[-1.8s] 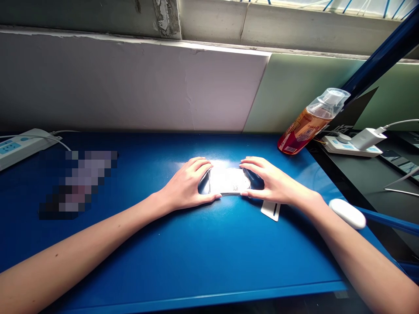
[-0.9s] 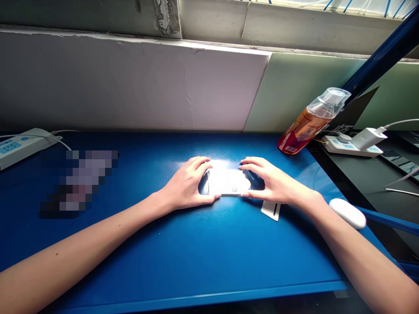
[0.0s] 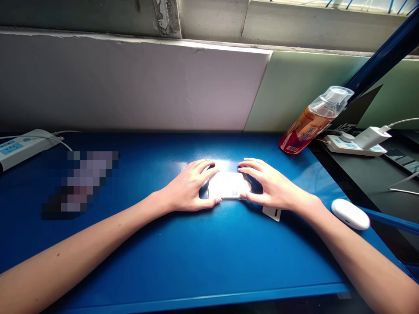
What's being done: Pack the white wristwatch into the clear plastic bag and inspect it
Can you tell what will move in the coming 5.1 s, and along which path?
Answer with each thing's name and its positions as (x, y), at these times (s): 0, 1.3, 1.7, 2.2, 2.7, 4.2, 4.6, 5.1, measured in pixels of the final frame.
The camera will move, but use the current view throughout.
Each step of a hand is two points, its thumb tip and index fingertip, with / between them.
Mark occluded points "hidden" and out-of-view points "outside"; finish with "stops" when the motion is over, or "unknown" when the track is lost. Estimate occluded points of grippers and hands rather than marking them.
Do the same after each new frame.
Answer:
clear plastic bag with white label: (229, 185) (229, 184) (229, 185) (226, 181) (225, 181) (225, 178) stops
left hand: (218, 203)/(220, 173) (219, 201)/(223, 175) (219, 202)/(221, 176) (215, 198)/(219, 174) (213, 195)/(217, 169) (221, 196)/(213, 167) stops
right hand: (241, 197)/(236, 174) (247, 183)/(237, 177) (248, 184)/(238, 177) (253, 180)/(245, 172) (246, 179)/(245, 178) (248, 177)/(245, 178) (243, 184)/(239, 176) (245, 181)/(244, 175)

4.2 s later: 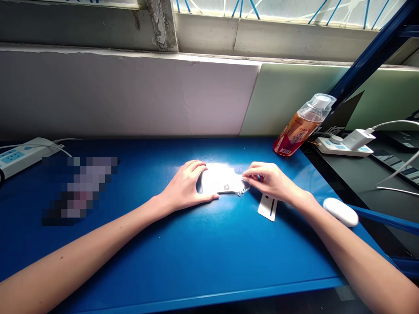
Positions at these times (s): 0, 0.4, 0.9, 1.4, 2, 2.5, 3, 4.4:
clear plastic bag with white label: (223, 181) (222, 181) (222, 180) (222, 180) (222, 180) (222, 180) (222, 180) (236, 188)
left hand: (219, 199)/(210, 171) (219, 199)/(211, 171) (219, 198)/(210, 172) (219, 197)/(212, 170) (219, 198)/(210, 171) (219, 198)/(211, 171) (219, 197)/(210, 170) (229, 185)/(235, 183)
right hand: (244, 180)/(242, 180) (239, 187)/(235, 178) (242, 183)/(240, 178) (249, 186)/(246, 178) (246, 187)/(244, 179) (250, 181)/(242, 172) (251, 179)/(248, 177) (244, 190)/(240, 176)

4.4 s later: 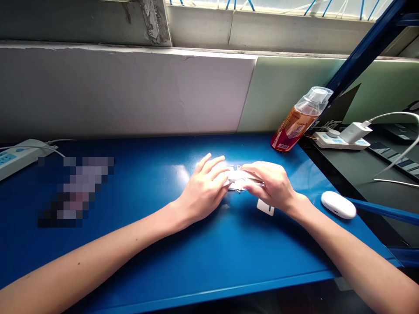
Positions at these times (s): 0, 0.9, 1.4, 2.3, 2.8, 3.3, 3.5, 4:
white wristwatch: (238, 176) (222, 163) (227, 161) (230, 163) (229, 163) (229, 160) stops
clear plastic bag with white label: (234, 185) (209, 170) stops
left hand: (227, 182)/(233, 179) (237, 170)/(250, 184) (237, 171)/(250, 186) (235, 172)/(253, 187) (235, 172)/(253, 186) (238, 171)/(253, 185) (240, 172)/(255, 186) (240, 172)/(257, 187)
right hand: (242, 187)/(238, 173) (221, 129)/(198, 141) (226, 132)/(207, 138) (230, 136)/(211, 139) (234, 131)/(208, 138) (230, 134)/(208, 137) stops

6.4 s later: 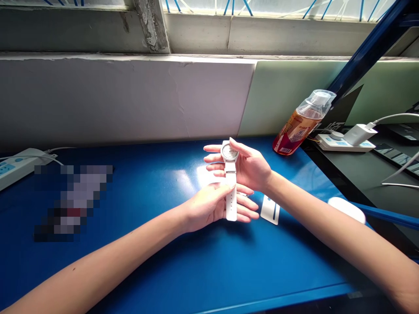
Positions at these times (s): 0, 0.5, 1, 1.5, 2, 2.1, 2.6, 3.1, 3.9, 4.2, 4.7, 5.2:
white wristwatch: (230, 170) (230, 169) (228, 169) (228, 170) (227, 169) (227, 169) (227, 170) (235, 169) (232, 169) (245, 158) (251, 168) (240, 186)
left hand: (238, 180)/(255, 194) (240, 181)/(254, 194) (237, 178)/(247, 190) (232, 180)/(246, 193) (235, 178)/(247, 192) (235, 177)/(245, 192) (243, 179)/(250, 188) (244, 187)/(254, 194) (240, 184)/(249, 195) (209, 160)/(242, 190) (244, 184)/(248, 191) (256, 206)/(253, 210)
right hand: (228, 142)/(208, 149) (229, 142)/(207, 149) (229, 141)/(208, 147) (230, 141)/(206, 147) (230, 144)/(203, 147) (229, 144)/(205, 148) (224, 139)/(220, 148) (224, 155)/(212, 143) (240, 132)/(211, 143) (252, 136)/(238, 151) (260, 154)/(249, 161) (242, 177)/(230, 175)

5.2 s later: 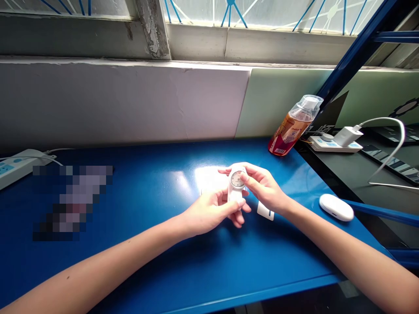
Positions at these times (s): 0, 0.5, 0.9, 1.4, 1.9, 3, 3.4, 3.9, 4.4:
white wristwatch: (237, 183) (243, 180) (246, 183) (222, 158) (233, 179) (240, 174) (236, 179) (240, 180) (235, 182)
clear plastic bag with white label: (213, 180) (213, 180) (213, 180) (213, 180) (213, 180) (224, 184) (223, 184) (228, 186) (227, 186)
left hand: (252, 200)/(250, 206) (253, 195)/(253, 204) (248, 194)/(251, 207) (225, 170)/(226, 178) (226, 187)/(232, 174) (224, 195)/(224, 174) (223, 193)/(224, 176) (228, 198)/(228, 174) (228, 198)/(229, 176)
right hand: (239, 174)/(227, 173) (249, 167)/(232, 164) (260, 173)/(235, 160) (246, 161)/(238, 155) (239, 175)/(236, 175) (256, 163)/(253, 168) (246, 170)/(242, 171) (246, 174)/(243, 167) (241, 188)/(237, 187)

